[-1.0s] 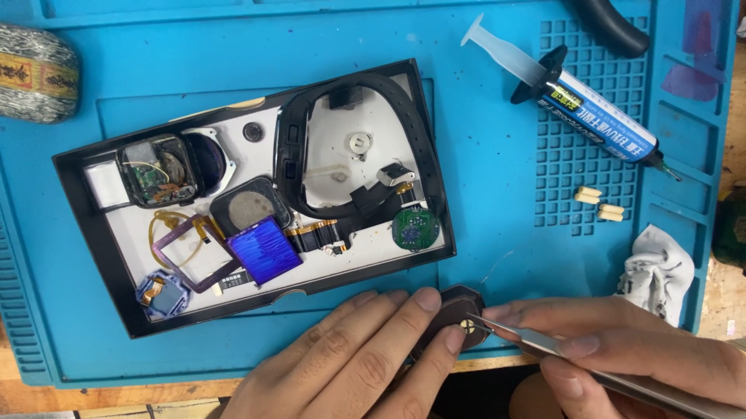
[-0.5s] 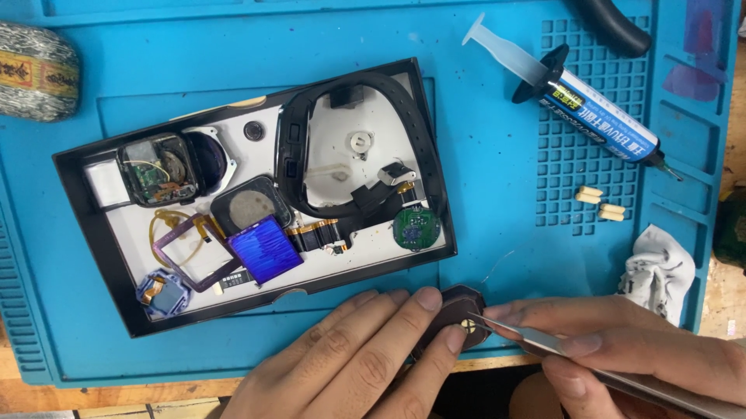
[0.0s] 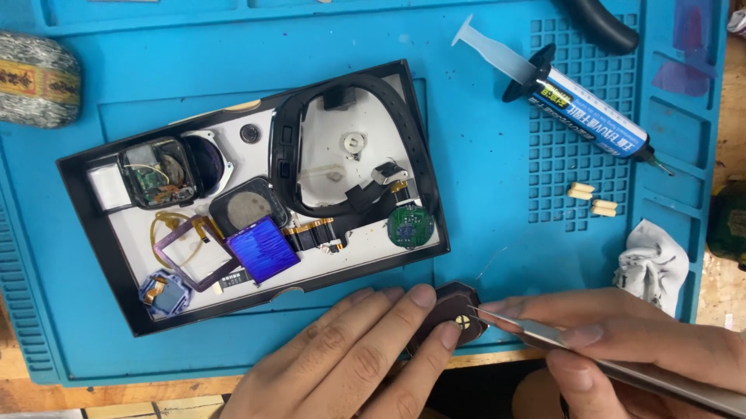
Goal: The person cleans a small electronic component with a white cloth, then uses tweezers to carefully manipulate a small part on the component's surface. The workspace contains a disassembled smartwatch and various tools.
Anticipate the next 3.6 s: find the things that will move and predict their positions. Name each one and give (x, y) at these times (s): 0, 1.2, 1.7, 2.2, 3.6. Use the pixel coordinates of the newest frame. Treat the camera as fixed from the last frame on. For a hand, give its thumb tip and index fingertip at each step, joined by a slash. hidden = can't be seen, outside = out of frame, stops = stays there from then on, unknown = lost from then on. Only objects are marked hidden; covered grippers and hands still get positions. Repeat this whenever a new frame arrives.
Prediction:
dark smartwatch back case: (445, 320) (501, 356) (532, 385) (526, 361) (480, 320)
metal tweezers: (618, 371) outside outside outside (618, 387)
left hand: (437, 354)/(455, 325) (524, 414)/(473, 385) outside (468, 405)/(444, 399) (409, 357)/(448, 329)
right hand: (563, 362)/(550, 316) outside (695, 370)/(680, 335) (741, 356)/outside (576, 377)/(577, 344)

